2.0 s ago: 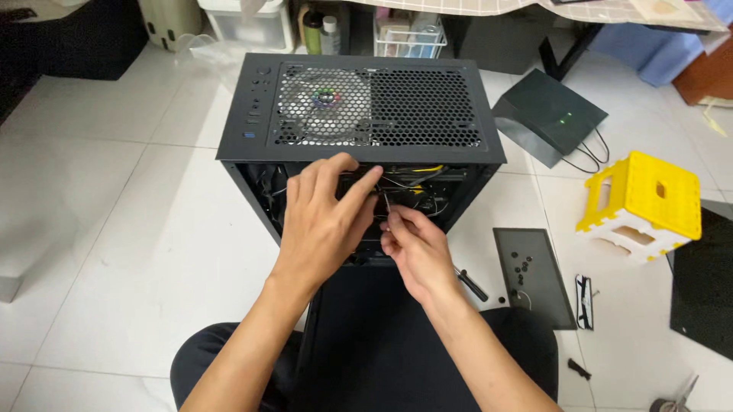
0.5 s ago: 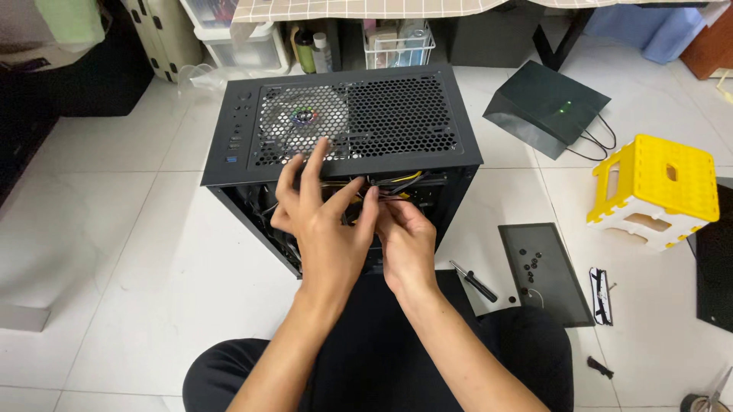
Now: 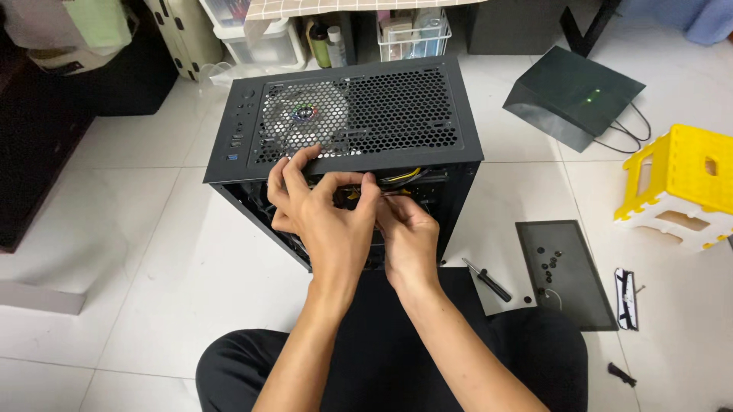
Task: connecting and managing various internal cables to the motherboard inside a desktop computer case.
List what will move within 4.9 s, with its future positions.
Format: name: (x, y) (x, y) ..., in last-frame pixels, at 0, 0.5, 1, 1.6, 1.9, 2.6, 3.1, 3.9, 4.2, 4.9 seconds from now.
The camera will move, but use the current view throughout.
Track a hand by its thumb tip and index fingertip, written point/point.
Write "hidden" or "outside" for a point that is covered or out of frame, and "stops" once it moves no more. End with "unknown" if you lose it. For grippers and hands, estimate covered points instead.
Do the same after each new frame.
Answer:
white twist tie: (379, 189) (367, 187) (364, 186) (363, 190) (365, 187) stops
yellow and black cable bundle: (384, 180) (344, 184) stops
left hand: (370, 177)/(364, 185) (363, 200)/(359, 203) (364, 201)/(364, 196) (363, 206)/(361, 198) (369, 201)/(365, 194) (367, 196)/(363, 189) (369, 192)/(367, 186) (371, 192)/(366, 185) (371, 192)/(366, 186) (364, 197)/(360, 192)
right hand: (372, 198)/(370, 193) (377, 194)/(374, 194) (370, 195)/(369, 199) (370, 197)/(382, 209) (372, 200)/(378, 206) (374, 196)/(378, 204) (376, 193)/(378, 199) (376, 192)/(384, 204) (376, 190)/(380, 205) (377, 191)/(374, 198)

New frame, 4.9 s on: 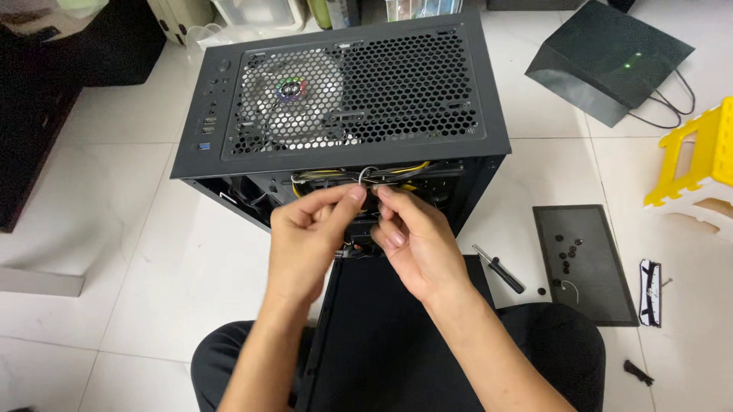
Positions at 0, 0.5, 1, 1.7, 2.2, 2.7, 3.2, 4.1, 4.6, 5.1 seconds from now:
left hand: (363, 193)/(359, 186) (371, 198)/(373, 184) (370, 195)/(374, 183) (367, 191)/(371, 187) (366, 191)/(364, 181) (361, 196)/(359, 185) (370, 204)/(366, 194) (361, 191)/(361, 186) (346, 211)/(346, 204) (292, 261)/(293, 266)
right hand: (379, 186)/(375, 193) (378, 199)/(376, 203) (379, 197)/(377, 200) (374, 200)/(373, 202) (375, 194)/(376, 198) (376, 196)/(370, 197) (373, 201)/(360, 202) (374, 199)/(366, 204) (388, 242)/(389, 246) (428, 292)/(429, 294)

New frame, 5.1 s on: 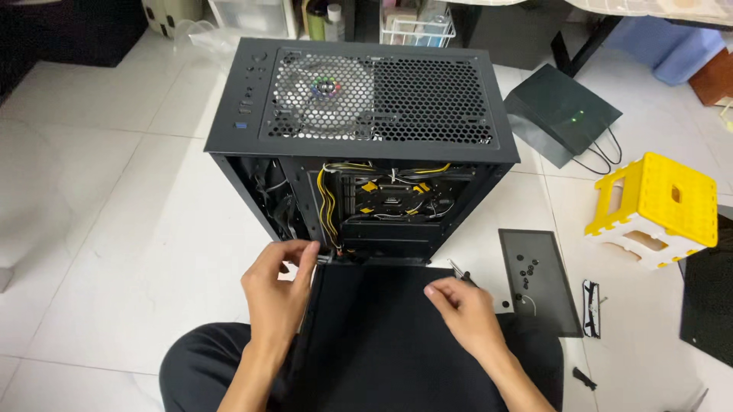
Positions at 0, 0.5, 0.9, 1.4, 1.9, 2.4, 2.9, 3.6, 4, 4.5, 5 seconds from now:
left hand: (315, 245)/(315, 250) (359, 177)/(349, 128) (369, 166)/(354, 137) (372, 173)/(353, 140) (351, 191)/(346, 164) (353, 178)/(338, 172) (349, 186)/(333, 177) (340, 180)/(334, 154) (339, 174)/(333, 150) (309, 207)/(301, 206) (342, 176)/(346, 173)
right hand: (427, 289)/(426, 292) (428, 198)/(474, 192) (442, 192)/(459, 192) (437, 197)/(464, 188) (424, 216)/(435, 205) (401, 187)/(412, 181) (362, 184)/(363, 185) (367, 176)/(372, 183) (358, 175)/(356, 177) (347, 177)/(346, 181) (357, 178)/(357, 180)

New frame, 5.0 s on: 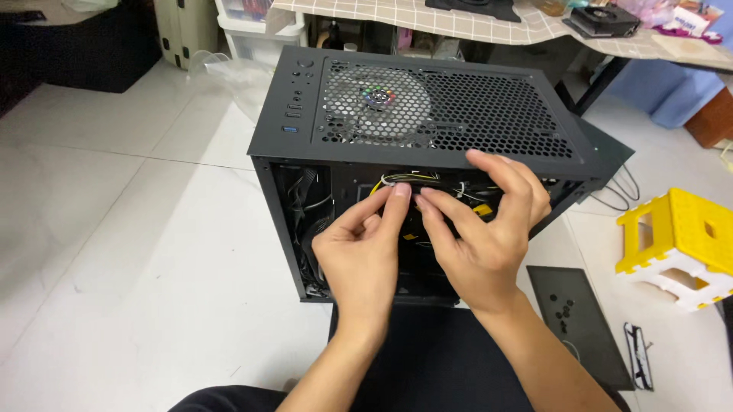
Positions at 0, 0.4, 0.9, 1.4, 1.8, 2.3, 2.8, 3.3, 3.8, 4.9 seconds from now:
left hand: (400, 187)/(400, 185) (399, 188)/(408, 193) (402, 200)/(398, 186) (408, 192)/(399, 186) (403, 190)/(399, 189) (402, 198)/(392, 198) (406, 197)/(395, 193) (401, 197)/(397, 192) (392, 201)/(401, 197) (384, 194)/(375, 185)
right hand: (424, 188)/(424, 190) (427, 186)/(426, 189) (429, 193)/(413, 191) (442, 185)/(445, 192) (480, 201)/(485, 214) (538, 201)/(553, 190) (552, 189)/(557, 190) (555, 184)/(558, 190) (556, 188)/(555, 187) (429, 199)/(434, 200)

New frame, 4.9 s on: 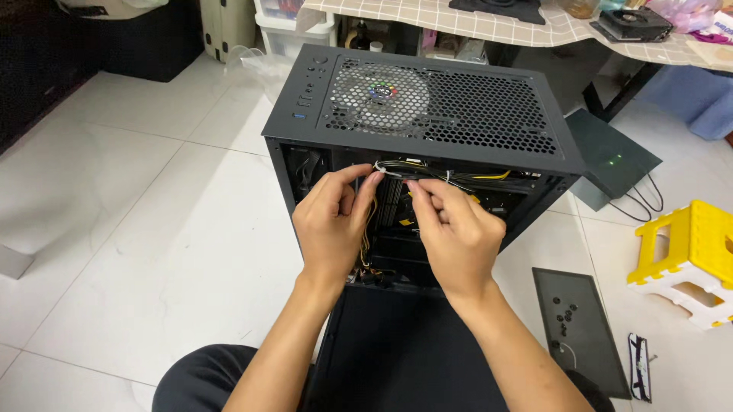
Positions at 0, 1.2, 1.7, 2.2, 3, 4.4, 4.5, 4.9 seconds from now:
yellow and black cable bundle: (417, 171) (427, 175) (435, 172) (469, 173) (417, 168) stops
left hand: (378, 177)/(369, 168) (396, 187)/(380, 169) (426, 189)/(408, 164) (469, 175)/(459, 169) (253, 241)/(243, 234) (273, 244)/(269, 243) (301, 246)/(299, 246) (447, 242)/(442, 239)
right hand: (417, 184)/(421, 184) (475, 318)/(477, 316) (503, 302)/(503, 303) (511, 281)/(510, 284) (499, 207)/(516, 210) (500, 292)/(502, 290) (493, 283)/(492, 281) (472, 238)/(473, 236)

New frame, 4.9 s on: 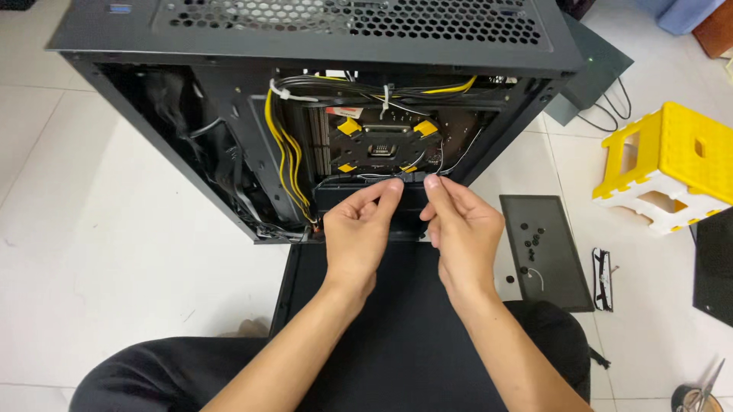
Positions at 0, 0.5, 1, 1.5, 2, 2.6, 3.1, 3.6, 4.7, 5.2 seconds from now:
thin cable with black connector: (415, 177) (416, 177) (416, 177) (416, 177) (421, 177) (494, 167) (477, 159) (530, 183) (548, 162) (523, 154)
left hand: (399, 189)/(394, 185) (410, 182)/(404, 182) (414, 185)/(408, 186) (404, 184)/(395, 182) (404, 183)/(401, 173) (401, 183)/(403, 175) (398, 185)/(400, 176) (399, 185)/(402, 174) (425, 192)/(433, 180) (420, 194)/(443, 189)
right hand: (428, 181)/(429, 177) (426, 181)/(419, 180) (428, 181)/(419, 183) (428, 177)/(426, 179) (430, 175)/(444, 172) (481, 161)/(492, 152) (463, 153)/(470, 153) (510, 173)/(509, 166) (525, 158)/(546, 151) (499, 162)/(538, 149)

